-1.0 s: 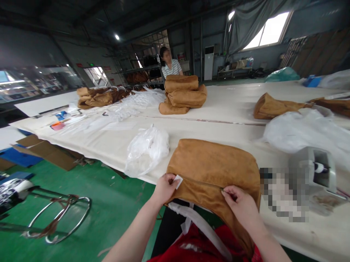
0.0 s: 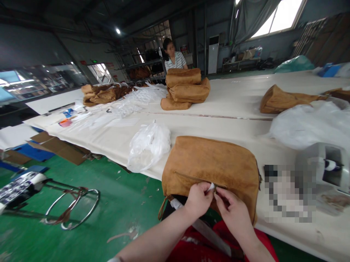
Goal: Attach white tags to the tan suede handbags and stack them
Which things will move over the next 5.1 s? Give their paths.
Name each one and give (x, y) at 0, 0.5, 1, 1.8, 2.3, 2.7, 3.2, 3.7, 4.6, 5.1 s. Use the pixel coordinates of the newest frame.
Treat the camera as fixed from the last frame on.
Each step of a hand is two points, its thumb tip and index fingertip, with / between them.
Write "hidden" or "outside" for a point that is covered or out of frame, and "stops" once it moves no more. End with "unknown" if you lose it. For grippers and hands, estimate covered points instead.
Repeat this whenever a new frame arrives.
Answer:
tan suede handbag: (211, 169) (210, 170) (210, 169) (209, 169) (209, 168) (207, 171) (202, 172) (201, 172) (209, 163) (205, 172)
black tape spool with white core: (330, 165) (330, 165) (330, 165) (330, 165) (330, 165) (330, 165) (330, 165) (330, 165) (301, 157) (287, 153)
left hand: (212, 192)/(216, 199) (215, 188)/(217, 197) (210, 189)/(213, 196) (210, 187)/(214, 191) (208, 199)/(212, 188) (208, 188)/(214, 197) (209, 190)/(212, 193) (209, 190)/(212, 193) (213, 190)/(213, 191) (208, 187)/(212, 188)
right hand: (218, 196)/(215, 191) (221, 192)/(217, 200) (215, 191)/(214, 197) (214, 189)/(210, 196) (213, 189)/(214, 201) (213, 189)/(213, 202) outside/(349, 188) outside unknown

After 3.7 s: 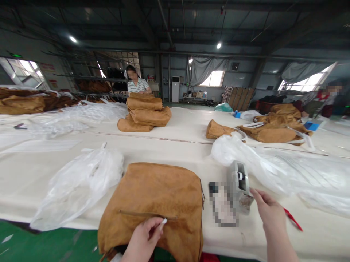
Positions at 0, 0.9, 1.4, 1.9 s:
tan suede handbag: (154, 204) (164, 191) (159, 203) (156, 204)
black tape spool with white core: (241, 176) (227, 173) (219, 172) hidden

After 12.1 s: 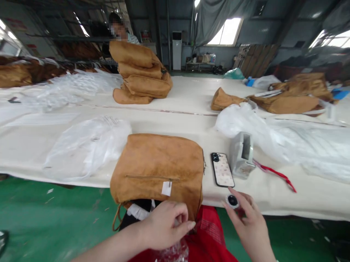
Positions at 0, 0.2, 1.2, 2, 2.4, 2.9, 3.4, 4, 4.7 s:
black tape spool with white core: (232, 200) (258, 193) (257, 188) (258, 188) (247, 195) (228, 208) (201, 226) hidden hidden
clear plastic pack of tape rolls: (172, 252) hidden hidden hidden (173, 218) (168, 219) (167, 223) (170, 235) (162, 224)
left hand: (192, 224)/(185, 227) (187, 226)/(181, 230) (189, 219)/(184, 225) (184, 225)/(180, 231) (168, 191)/(174, 207) (159, 198)/(173, 209) (168, 213)/(173, 216) (158, 212)/(166, 223) (155, 216)/(163, 224)
right hand: (227, 204)/(229, 191) (252, 196)/(256, 188) (251, 190)/(256, 188) (255, 189)/(259, 188) unknown

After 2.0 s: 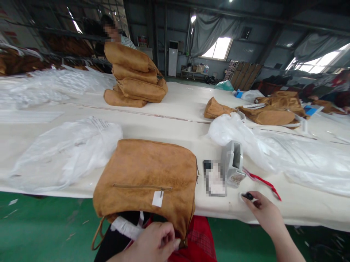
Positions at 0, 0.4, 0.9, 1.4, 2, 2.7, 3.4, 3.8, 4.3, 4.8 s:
black tape spool with white core: (247, 196) (237, 205) (220, 220) (194, 243) hidden hidden hidden hidden hidden hidden
clear plastic pack of tape rolls: hidden (163, 235) (157, 236) (156, 241) (159, 255) (150, 242) (137, 251) (139, 245) (141, 246) (145, 236)
left hand: (174, 242)/(170, 248) (159, 203)/(164, 221) (149, 211)/(163, 223) (157, 229)/(163, 232) (147, 229)/(155, 241) (144, 234)/(152, 243) (127, 240)/(136, 252) (131, 235)/(143, 231) (129, 240)/(144, 223) (137, 242)/(139, 213)

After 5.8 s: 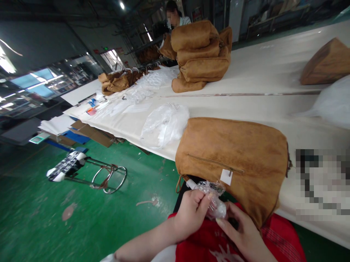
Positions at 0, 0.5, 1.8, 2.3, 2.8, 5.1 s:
clear plastic pack of tape rolls: (214, 202) (211, 198) (213, 190) (209, 204) (203, 196) hidden
clear tape roll: hidden hidden hidden hidden (219, 209) (259, 244)
left hand: (211, 194)/(208, 210) (210, 191)/(207, 201) (206, 191)/(213, 198) (222, 231)/(223, 193) (211, 207)/(212, 209) outside/(269, 243)
right hand: (217, 218)/(217, 218) (219, 212)/(225, 224) (231, 201)/(236, 230) (229, 204)/(234, 236) (222, 212)/(221, 208) outside

